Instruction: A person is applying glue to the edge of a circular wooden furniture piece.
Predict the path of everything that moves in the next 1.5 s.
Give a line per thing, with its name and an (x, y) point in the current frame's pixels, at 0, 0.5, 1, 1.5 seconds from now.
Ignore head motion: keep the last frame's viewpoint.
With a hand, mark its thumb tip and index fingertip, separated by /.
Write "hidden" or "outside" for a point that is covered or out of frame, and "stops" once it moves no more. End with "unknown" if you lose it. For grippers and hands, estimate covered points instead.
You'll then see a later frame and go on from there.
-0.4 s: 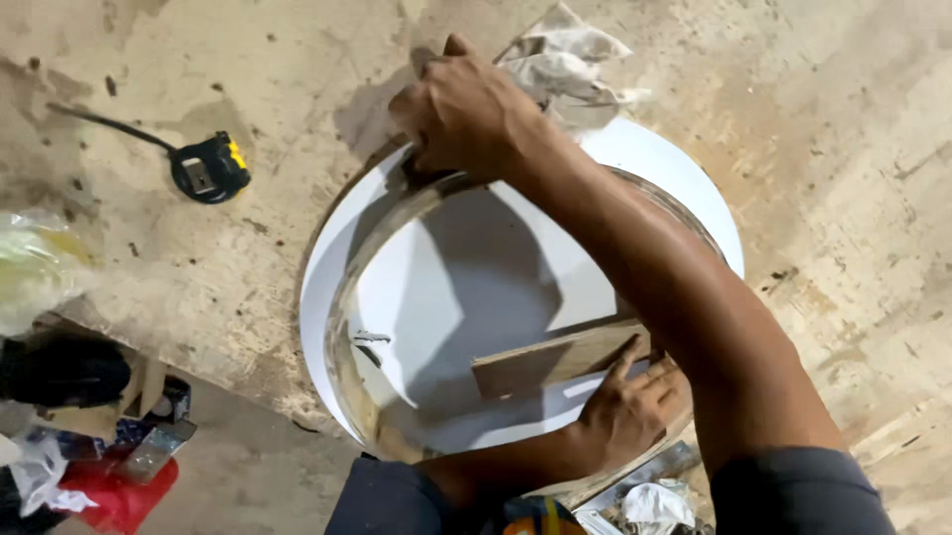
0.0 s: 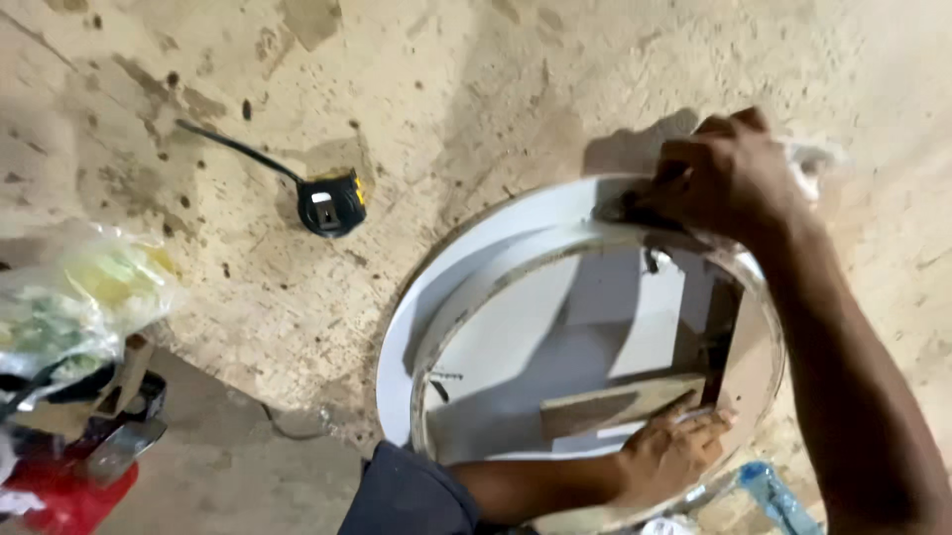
stained white rag: (800, 163) (687, 85) (876, 326) outside
left hand: (704, 453)/(721, 442) (690, 448)/(725, 419) (690, 446)/(714, 408) (655, 427)/(706, 416)
right hand: (639, 200)/(657, 182) (585, 195)/(593, 185) (814, 303)/(769, 291) (631, 504)/(636, 475)

